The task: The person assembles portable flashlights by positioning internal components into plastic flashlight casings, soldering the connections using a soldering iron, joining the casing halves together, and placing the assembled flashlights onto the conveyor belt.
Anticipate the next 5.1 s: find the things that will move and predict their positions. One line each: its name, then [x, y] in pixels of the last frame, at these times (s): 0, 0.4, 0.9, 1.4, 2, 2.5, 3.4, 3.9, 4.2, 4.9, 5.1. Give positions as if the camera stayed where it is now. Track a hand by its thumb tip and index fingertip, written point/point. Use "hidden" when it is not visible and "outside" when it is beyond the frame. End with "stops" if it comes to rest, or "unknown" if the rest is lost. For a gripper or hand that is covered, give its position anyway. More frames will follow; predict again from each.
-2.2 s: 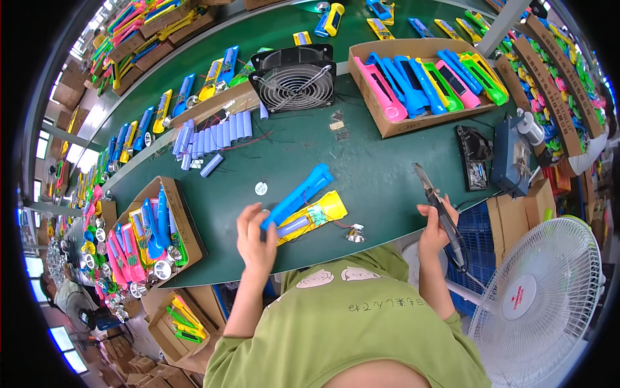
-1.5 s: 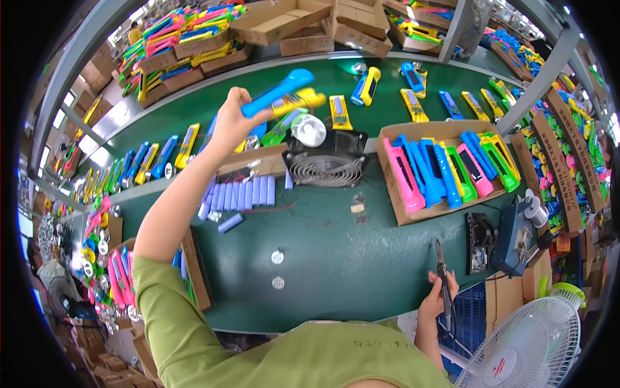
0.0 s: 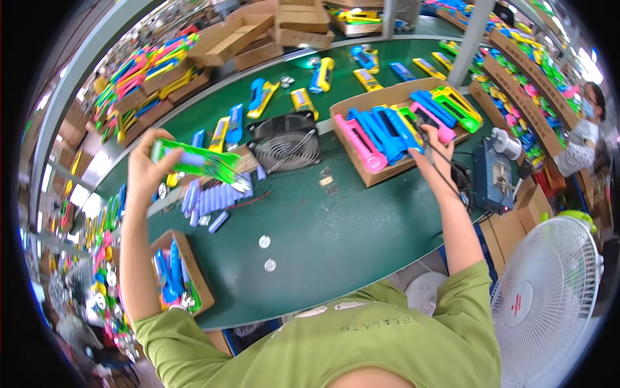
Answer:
soldering iron: [428, 136] [433, 124] [375, 250] [367, 262] [359, 247] [358, 249] [374, 252] [374, 250] [357, 258] [381, 247] [379, 248]
green casing half with battery: [199, 162] [313, 274] [308, 279] [313, 282] stops
blue casing half with solar panel: [403, 131] [398, 125] [344, 239] [333, 259] [325, 261] [325, 261] [334, 260] [332, 259] [313, 262] stops
left hand: [179, 153]/[172, 140] [292, 277]/[284, 271] [342, 282]/[345, 276] [297, 261]/[296, 260] [304, 264]/[305, 263] [303, 264]/[303, 265] [302, 265]/[302, 265] [331, 285]/[337, 276] [324, 268]/[328, 263] [319, 261]/[320, 262] [319, 261]/[320, 262]
right hand: [412, 149]/[423, 127] [415, 136]/[417, 116] [372, 262]/[375, 248] [364, 270]/[366, 258] [351, 249]/[351, 246] [350, 251]/[350, 247] [366, 268]/[370, 248] [363, 266]/[370, 244] [352, 267]/[355, 250] [371, 250]/[371, 244] [368, 251]/[368, 245]

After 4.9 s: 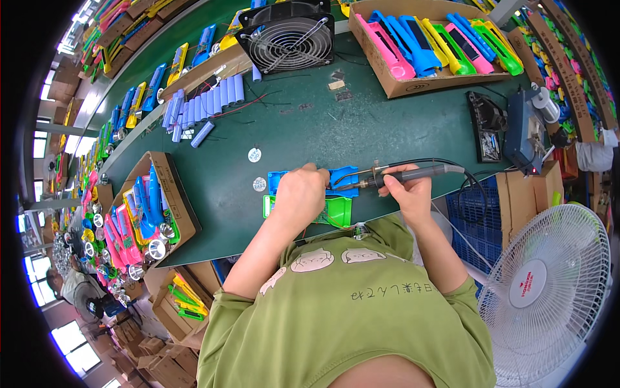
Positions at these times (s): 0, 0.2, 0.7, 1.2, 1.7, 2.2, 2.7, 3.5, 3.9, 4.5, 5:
soldering iron: [397, 177] [394, 176] [400, 193] [349, 195] [364, 168] [402, 211] [400, 209] [403, 208] [403, 208] [401, 209] [402, 214]
green casing half with battery: [310, 210] [310, 210] [310, 210] [312, 209] [320, 188] stops
blue casing half with solar panel: [313, 182] [313, 182] [313, 182] [313, 182] [315, 165] [318, 160] stops
left hand: [320, 183]/[321, 184] [319, 183]/[321, 184] [320, 184]/[321, 186] [318, 184]/[319, 182] [325, 208]/[329, 201] [331, 201]/[329, 196] [324, 200]/[322, 197] [325, 199]/[322, 196] [317, 215]/[317, 204] [319, 207]/[321, 198] [325, 210]/[330, 199]
right hand: [384, 178]/[385, 170] [380, 178]/[381, 171] [387, 200]/[392, 184] [342, 229]/[349, 186] [356, 202]/[362, 159] [390, 217]/[399, 203] [389, 209]/[395, 197] [394, 208]/[398, 199] [393, 209]/[399, 199] [391, 209]/[397, 199] [391, 213]/[398, 205]

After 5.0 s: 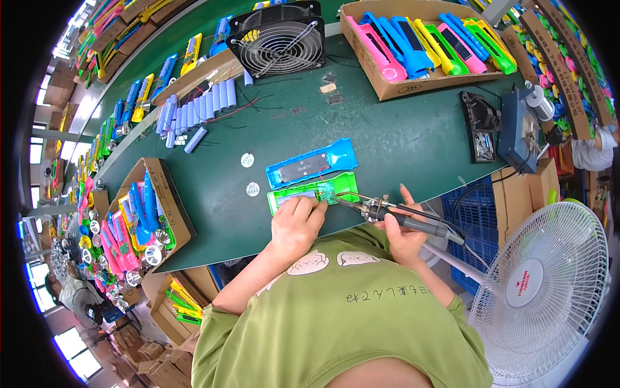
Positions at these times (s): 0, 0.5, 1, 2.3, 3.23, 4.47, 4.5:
soldering iron: [395, 216] [392, 217] [394, 215] [456, 163] [448, 173] [454, 98] [451, 111]
green casing half with battery: [314, 193] [314, 193] [314, 193] [294, 115] outside stops
blue casing half with solar panel: [311, 164] [311, 164] [311, 164] [266, 96] outside stops
yellow casing half with battery: hidden hidden hidden outside [274, 16] [295, 203] [296, 202]
blue casing half with solar panel: hidden hidden hidden [399, 39] [399, 39] [379, 93] [375, 108]
blue casing half with solar panel: hidden hidden hidden [413, 39] [413, 39] [384, 83] [380, 97]
left hand: [318, 214]/[323, 203] [319, 213]/[324, 203] [318, 216]/[324, 202] [258, 153]/[220, 139] [277, 17]/[284, 13] [334, 208]/[339, 198] [333, 208]/[339, 200]
right hand: [384, 216]/[391, 208] [381, 216]/[389, 208] [384, 214]/[387, 207] [453, 163]/[458, 158] [441, 175]/[450, 171] [429, 115]/[450, 83] [420, 134]/[445, 101]

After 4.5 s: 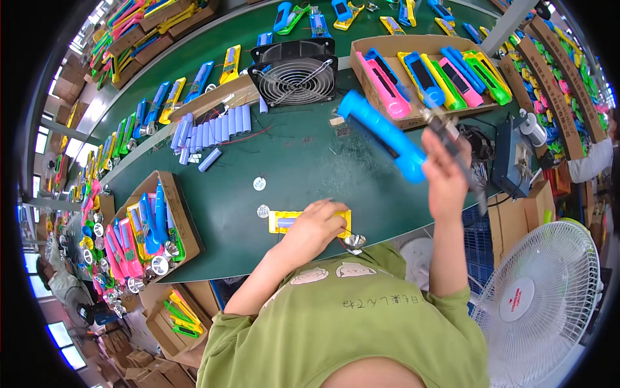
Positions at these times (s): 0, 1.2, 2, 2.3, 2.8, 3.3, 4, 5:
soldering iron: [449, 144] [408, 189] [372, 214] [380, 229] [370, 214] [379, 215] [385, 217] [399, 209]
blue casing half with solar panel: [382, 141] [354, 184] [341, 209] [338, 214] [336, 214] [336, 214] [341, 214] [321, 206]
blue casing half with solar panel: [387, 130] [364, 158] [367, 139] stops
left hand: [339, 231]/[344, 223] [302, 208]/[306, 202] [296, 203]/[296, 201] [301, 208]/[300, 209] [303, 207]/[303, 209] [303, 206]/[303, 208] [312, 209]/[317, 207] [326, 211]/[327, 212]
right hand: [420, 164]/[444, 134] [388, 204]/[409, 182] [370, 232]/[368, 216] [362, 236]/[368, 225] [361, 213]/[362, 207] [369, 217]/[370, 209] [371, 234]/[376, 211] [393, 212]/[396, 202]

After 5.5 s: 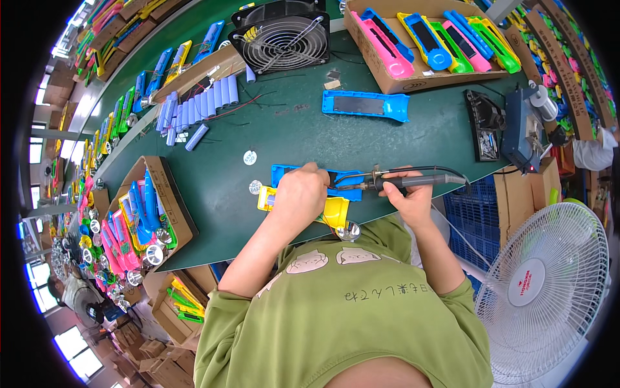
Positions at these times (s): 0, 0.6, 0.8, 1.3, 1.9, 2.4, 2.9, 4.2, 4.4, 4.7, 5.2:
soldering iron: [395, 181] [373, 194] [352, 189] [366, 166] [395, 213] [397, 214] [394, 212] [361, 180] [379, 196] [399, 216] [400, 217]
yellow casing half with battery: [303, 205] [303, 205] [306, 207] [326, 192] [318, 193] stops
blue casing half with solar panel: [317, 181] [317, 181] [317, 181] [322, 164] stops
left hand: [322, 183]/[322, 185] [321, 184]/[321, 184] [322, 183]/[322, 181] [310, 207]/[319, 199] [331, 205]/[332, 198] [325, 203]/[322, 201] [322, 200]/[320, 197] [281, 224]/[295, 217] [271, 220]/[267, 208] [325, 212]/[328, 203] [325, 213]/[329, 203]
right hand: [383, 186]/[385, 177] [360, 205]/[366, 185] [346, 204]/[347, 176] [359, 175]/[359, 152] [378, 217]/[384, 204] [389, 215]/[395, 206] [384, 212]/[391, 204] [363, 194]/[357, 163] [371, 195]/[375, 184] [384, 221]/[392, 208] [390, 218]/[398, 209]

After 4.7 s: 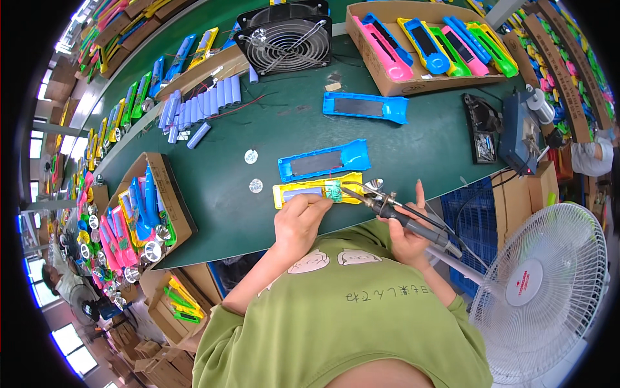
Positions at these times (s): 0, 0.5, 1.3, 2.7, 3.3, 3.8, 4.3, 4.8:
soldering iron: [397, 215] [399, 216] [396, 218] [407, 153] [394, 159] [393, 159] [404, 152] [408, 161]
yellow casing half with battery: [319, 191] [319, 191] [319, 191] [291, 136] outside outside stops
blue casing half with solar panel: [324, 162] [324, 162] [324, 162] [272, 111] outside stops
blue casing half with solar panel: [365, 107] [365, 107] [365, 107] [376, 127] [376, 134] [374, 136] [373, 124] [372, 133]
yellow casing half with battery: hidden hidden hidden [298, 4] [298, 4] outside [309, 195] [307, 199]
left hand: [324, 211]/[327, 202] [324, 212]/[329, 202] [324, 214]/[329, 202] [248, 161]/[215, 142] [285, 6]/outside outside [296, 214]/[298, 179] [345, 202]/[353, 197]
right hand: [382, 220]/[390, 207] [388, 217]/[396, 208] [386, 219]/[392, 210] [406, 160]/[405, 142] [400, 175]/[394, 163] [399, 174]/[391, 159] [403, 155]/[400, 141] [402, 160]/[405, 147]

